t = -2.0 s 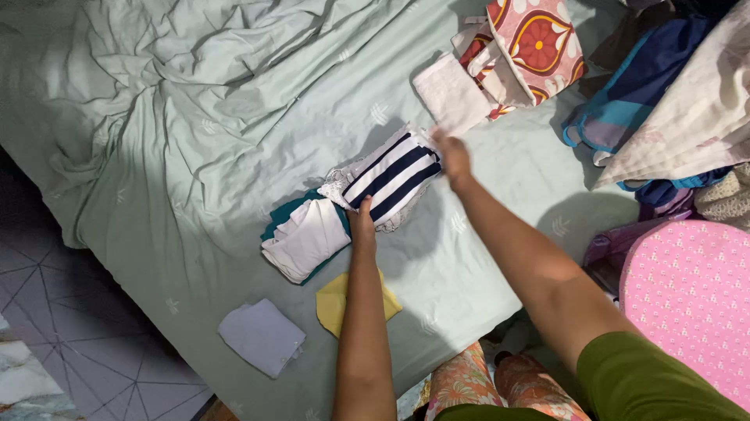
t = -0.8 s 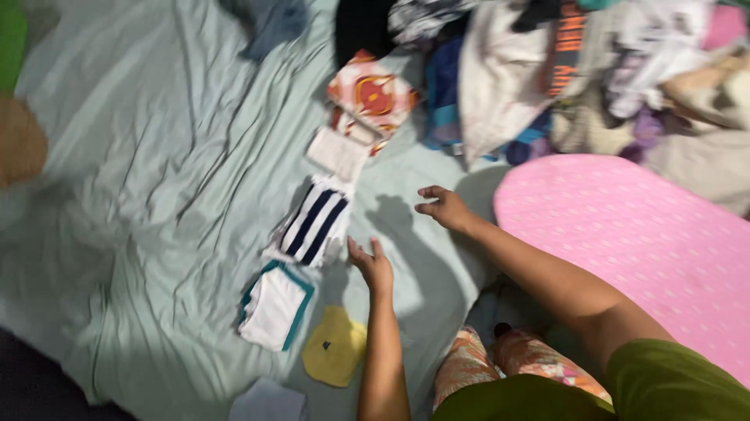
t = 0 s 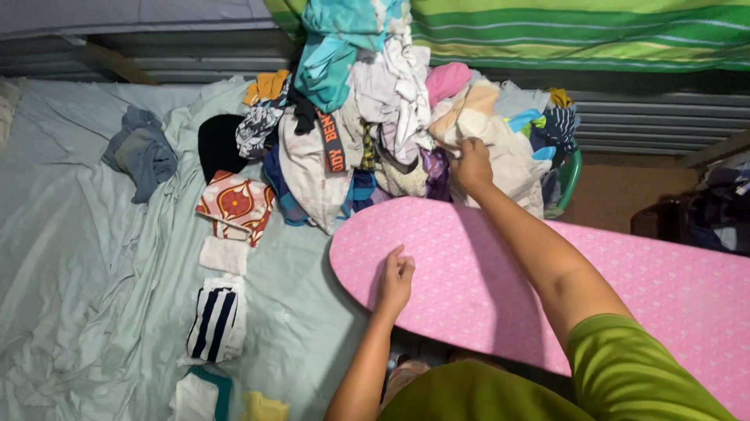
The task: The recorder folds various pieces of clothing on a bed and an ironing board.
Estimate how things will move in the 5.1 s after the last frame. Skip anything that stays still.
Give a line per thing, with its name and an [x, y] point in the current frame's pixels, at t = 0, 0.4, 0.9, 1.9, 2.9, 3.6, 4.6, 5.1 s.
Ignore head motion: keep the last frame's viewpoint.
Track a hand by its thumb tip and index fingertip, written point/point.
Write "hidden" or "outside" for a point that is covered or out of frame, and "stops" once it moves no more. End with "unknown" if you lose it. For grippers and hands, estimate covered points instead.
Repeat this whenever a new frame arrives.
cream and peach patterned pillowcase: [464, 115] [456, 116] [454, 233] [468, 282] [480, 305] [428, 278] [422, 264] [444, 269]
left hand: [411, 262]/[401, 246] [412, 262]/[407, 249] [415, 232]/[375, 212] [352, 259]/[349, 257] [315, 295]/[314, 290] [303, 252]/[310, 253] [333, 313]/[342, 300] [323, 276]/[328, 263]
right hand: [453, 162]/[457, 142] [455, 149]/[453, 144] [497, 216]/[491, 214] [600, 257]/[603, 256] [629, 303]/[654, 295] [501, 251]/[507, 236] [478, 218]/[480, 216] [587, 223]/[588, 227]

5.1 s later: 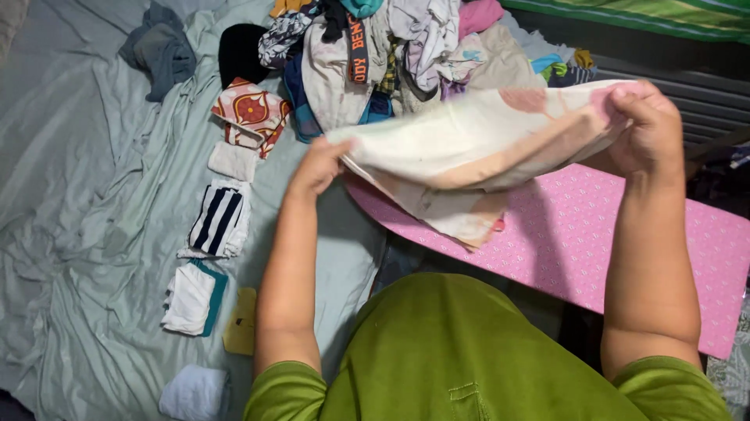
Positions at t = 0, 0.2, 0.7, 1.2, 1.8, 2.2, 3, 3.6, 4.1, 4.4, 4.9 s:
cream and peach patterned pillowcase: [469, 150] [471, 139] [469, 165] [526, 185] [513, 104] [472, 200] [466, 189] [465, 189] [459, 186] [458, 184] [465, 193]
left hand: [352, 143]/[357, 137] [348, 128]/[351, 114] [329, 109]/[336, 87] [338, 72]/[337, 33] [322, 96]/[322, 65] [361, 251]/[364, 245] [372, 169]/[373, 172] [372, 182]/[358, 178] [445, 196]/[446, 173] [395, 184]/[388, 161] [453, 186]/[455, 164]
right hand: [619, 92]/[619, 97] [641, 107]/[649, 96] [662, 180]/[673, 163] outside [716, 163]/[727, 123] [586, 267]/[575, 259] [553, 181]/[551, 180] [544, 191]/[554, 181] [445, 196]/[451, 172] [492, 187]/[504, 165] [463, 182]/[474, 159]

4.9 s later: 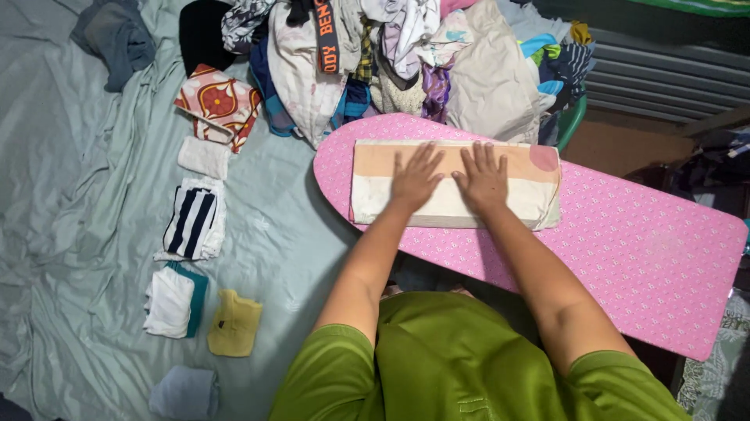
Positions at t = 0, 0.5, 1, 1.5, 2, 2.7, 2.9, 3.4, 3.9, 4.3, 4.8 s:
cream and peach patterned pillowcase: [455, 184] [454, 184] [487, 182] [443, 156] [494, 203] [454, 184] [456, 189] [454, 188] [413, 187] [411, 191] [415, 197]
left hand: [442, 176]/[444, 152] [380, 196]/[345, 182] [449, 190]/[453, 179] [407, 165]/[402, 144] [459, 224]/[455, 202] [454, 192]/[449, 173] [451, 192]/[454, 172] [455, 242]/[456, 203] [411, 205]/[416, 213] [405, 208]/[405, 201] [408, 219]/[421, 212]
right hand: [452, 172]/[463, 146] [505, 179]/[521, 161] [436, 160]/[434, 155] [509, 160]/[493, 129] [567, 232]/[561, 211] [488, 194]/[495, 171] [500, 202]/[518, 184] [490, 202]/[492, 185] [418, 190]/[421, 158] [430, 191]/[441, 174] [423, 198]/[418, 186]

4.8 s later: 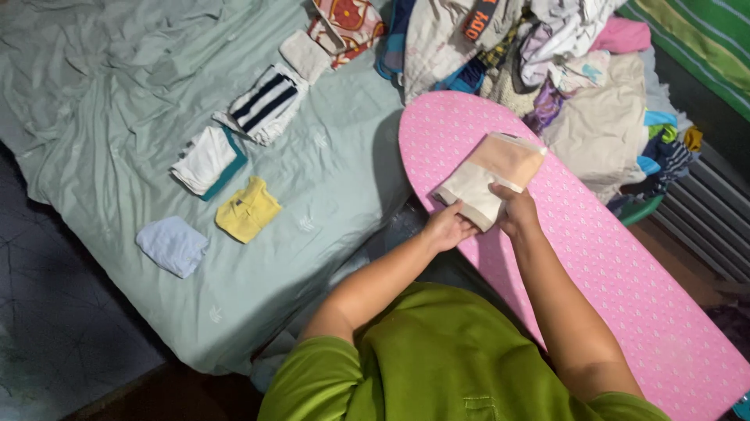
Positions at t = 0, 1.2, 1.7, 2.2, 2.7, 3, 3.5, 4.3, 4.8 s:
cream and peach patterned pillowcase: [490, 179] [344, 98] outside [355, 25] [343, 33] stops
white shirt: hidden hidden hidden hidden hidden hidden hidden [561, 67] [586, 37]
left hand: [461, 201]/[474, 203] [346, 118]/[346, 112] [339, 103]/[340, 102] [339, 100]/[342, 102] [346, 106]/[350, 107] [361, 119]/[368, 119] [420, 170]/[427, 168] [457, 179]/[461, 176] [470, 165]/[472, 163]
right hand: [494, 185]/[493, 175] [365, 110]/[364, 105] outside [373, 54]/[373, 53] [375, 78]/[386, 67] [435, 119]/[437, 109] [478, 177]/[481, 173] [537, 110]/[544, 101] [578, 71]/[578, 67]

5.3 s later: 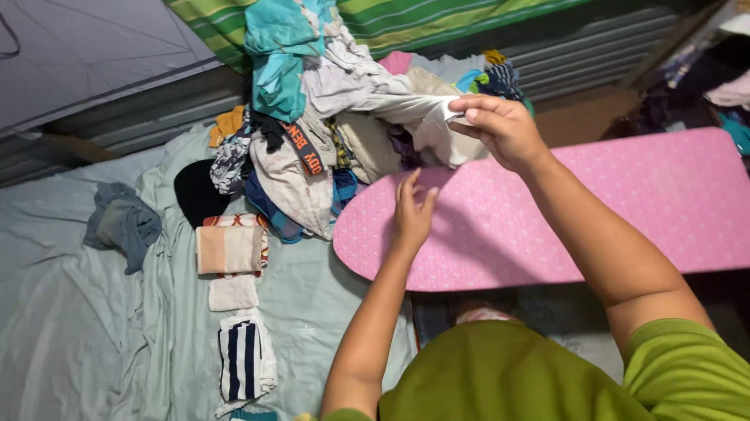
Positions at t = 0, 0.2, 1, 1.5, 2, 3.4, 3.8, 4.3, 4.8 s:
white shirt: [420, 117] [442, 138] [678, 193] [613, 212] [611, 196] [590, 203] [604, 213] [592, 213] [591, 205]
left hand: [435, 190]/[417, 170] [465, 194]/[430, 166] [613, 196]/[627, 191] [593, 187]/[596, 188] [588, 188]/[603, 193] [557, 207]/[548, 197] [569, 217]/[567, 209] [585, 201]/[591, 187] [574, 180]/[587, 183]
right hand: [472, 112]/[457, 106] [514, 137]/[500, 130] outside [648, 188]/[641, 174] [603, 205]/[604, 214] [625, 179]/[606, 175] [667, 181]/[633, 178] [608, 226]/[593, 210] [614, 200]/[605, 186]

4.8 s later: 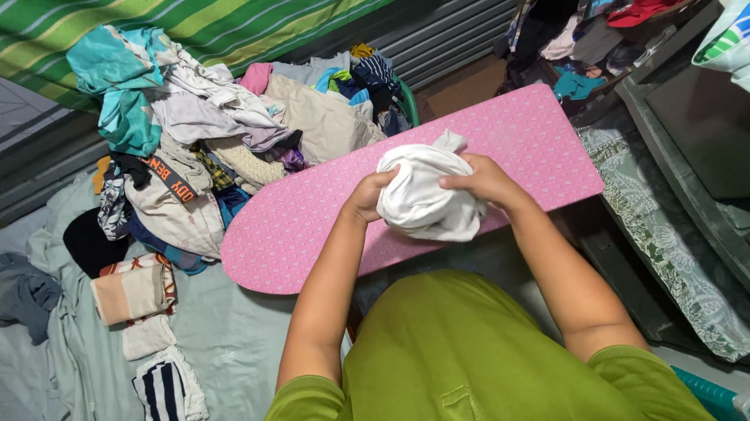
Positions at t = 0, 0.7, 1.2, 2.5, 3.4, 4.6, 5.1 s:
white shirt: [427, 191] [425, 193] [467, 151] [448, 196] [414, 174] [417, 192] [454, 121]
left hand: [400, 171]/[422, 170] [421, 203]/[417, 166] [353, 181]/[348, 172] [451, 189]/[468, 184] [278, 187]/[292, 174] [391, 176]/[403, 162] [248, 120]/[263, 132]
right hand: [442, 182]/[439, 169] [442, 157]/[435, 158] [657, 83]/[652, 79] [414, 166]/[380, 167] [576, 97]/[576, 91] [454, 158]/[441, 149] [634, 50]/[631, 44]

